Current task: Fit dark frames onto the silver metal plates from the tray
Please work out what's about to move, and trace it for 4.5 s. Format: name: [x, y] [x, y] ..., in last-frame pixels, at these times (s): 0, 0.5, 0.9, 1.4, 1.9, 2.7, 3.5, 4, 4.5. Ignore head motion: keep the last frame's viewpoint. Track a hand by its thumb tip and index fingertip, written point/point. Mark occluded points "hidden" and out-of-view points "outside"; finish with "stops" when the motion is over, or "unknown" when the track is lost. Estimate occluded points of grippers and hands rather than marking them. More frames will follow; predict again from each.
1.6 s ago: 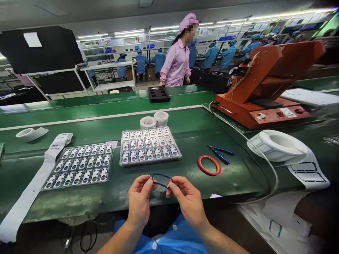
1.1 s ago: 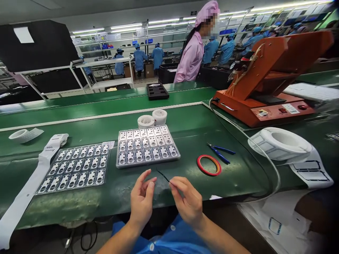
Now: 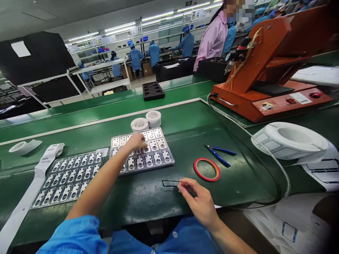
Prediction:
thin dark rectangular frame: [171, 183] [162, 171] [164, 172] [162, 174] [137, 163] [139, 167] stops
silver metal plate with holes: [146, 147] [146, 146] [147, 144] [143, 146] [137, 165] [139, 168] stops
left hand: [147, 144]/[143, 143] [148, 146]/[144, 144] [144, 145]/[145, 145] [143, 144]/[143, 146] [130, 161]/[133, 160] [133, 164]/[137, 162] [134, 170]/[139, 164] stops
right hand: [181, 186]/[180, 183] [169, 173]/[170, 171] [167, 173]/[171, 171] [169, 176]/[171, 174] [140, 163]/[144, 159] [142, 167]/[145, 165] stops

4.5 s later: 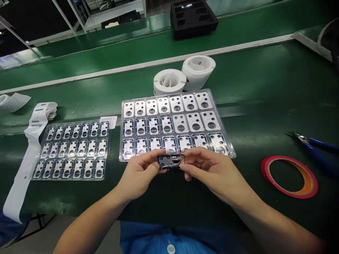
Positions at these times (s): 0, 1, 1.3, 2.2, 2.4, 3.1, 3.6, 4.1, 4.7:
thin dark rectangular frame: [172, 161] [171, 161] [171, 161] [166, 152] [164, 150] [174, 154] [174, 165] [174, 173] [176, 199]
silver metal plate with holes: [170, 161] [170, 162] [170, 161] [166, 152] [164, 150] [174, 154] [174, 165] [174, 174] [176, 199]
left hand: [161, 163]/[167, 151] [162, 162]/[168, 151] [163, 162]/[168, 151] [157, 157]/[161, 146] [153, 156]/[156, 145] [163, 161]/[166, 152] [169, 168]/[165, 179] [171, 169]/[165, 181] [177, 178]/[169, 191]
right hand: [179, 164]/[180, 158] [178, 164]/[180, 159] [178, 164]/[180, 159] [183, 162]/[177, 148] [189, 162]/[181, 147] [168, 170]/[168, 181] [178, 170]/[183, 188] [178, 168]/[188, 184] [174, 180]/[186, 193]

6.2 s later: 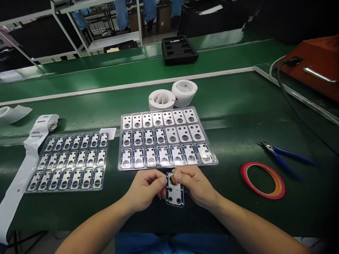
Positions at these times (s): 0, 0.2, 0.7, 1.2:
thin dark rectangular frame: [175, 189] [174, 188] [163, 168] [175, 133]
silver metal plate with holes: [175, 190] [174, 189] [163, 168] [175, 133]
left hand: [170, 179]/[167, 188] [169, 177]/[166, 187] [156, 166]/[158, 174] [166, 182]/[172, 183]
right hand: [173, 174]/[181, 188] [174, 172]/[178, 187] [169, 174]/[174, 184] [175, 126]/[175, 127]

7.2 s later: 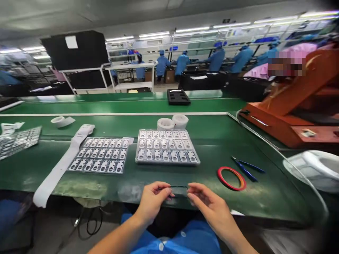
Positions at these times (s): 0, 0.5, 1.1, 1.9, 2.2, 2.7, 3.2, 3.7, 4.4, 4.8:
thin dark rectangular frame: [179, 190] [181, 190] [201, 176] [205, 175] [192, 164] [173, 156] stops
silver metal plate with holes: [180, 145] [180, 145] [180, 145] [180, 145] [176, 151] [171, 159] stops
left hand: [173, 189]/[172, 188] [176, 192]/[174, 186] [177, 161]/[178, 159] [184, 139]/[181, 137] [175, 146]/[172, 148] [166, 153]/[165, 152] [168, 156]/[169, 154] [167, 159]/[170, 155] stops
right hand: [191, 195]/[188, 188] [191, 192]/[189, 196] [209, 183]/[207, 180] [216, 183]/[214, 181] [201, 163]/[200, 165] [178, 153]/[180, 155] [178, 157]/[179, 157] stops

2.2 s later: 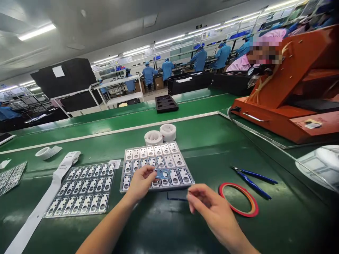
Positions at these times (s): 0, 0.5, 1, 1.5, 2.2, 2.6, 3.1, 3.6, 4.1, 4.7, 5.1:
thin dark rectangular frame: [178, 195] [158, 183] [159, 182] [160, 184] stops
silver metal plate with holes: [162, 174] [158, 186] [160, 185] [160, 187] stops
left hand: [158, 171]/[158, 171] [150, 179]/[150, 176] [153, 182]/[156, 179] [153, 187]/[157, 180] [154, 186]/[157, 180] [155, 187]/[158, 180] [155, 187]/[157, 180] [155, 186]/[157, 179] [154, 186]/[157, 179] [155, 184]/[157, 179] [155, 183]/[157, 180]
right hand: [187, 194]/[188, 195] [161, 181]/[165, 182] [163, 184]/[166, 183] stops

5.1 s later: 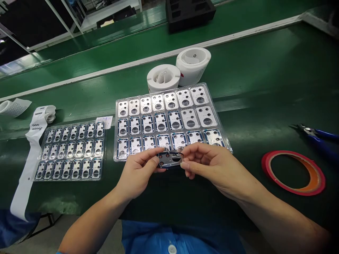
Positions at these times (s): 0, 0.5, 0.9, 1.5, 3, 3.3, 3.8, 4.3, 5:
thin dark rectangular frame: [171, 159] [170, 160] [170, 160] [170, 161] [171, 154] [175, 160] [174, 166] [174, 168] [172, 175]
silver metal plate with holes: [171, 159] [170, 160] [170, 160] [170, 161] [171, 154] [175, 160] [174, 166] [174, 168] [172, 175]
left hand: [162, 156]/[166, 149] [161, 156]/[166, 151] [162, 155]/[165, 152] [162, 156]/[164, 153] [165, 162]/[164, 169] [169, 168]/[166, 178] [167, 168]/[163, 180] [166, 166]/[164, 179] [165, 166]/[163, 173]
right hand: [178, 164]/[181, 158] [178, 165]/[181, 161] [178, 165]/[181, 161] [179, 159]/[180, 161] [171, 167]/[177, 183] [178, 162]/[186, 177] [177, 166]/[190, 182] [177, 167]/[183, 182] [175, 174]/[190, 186]

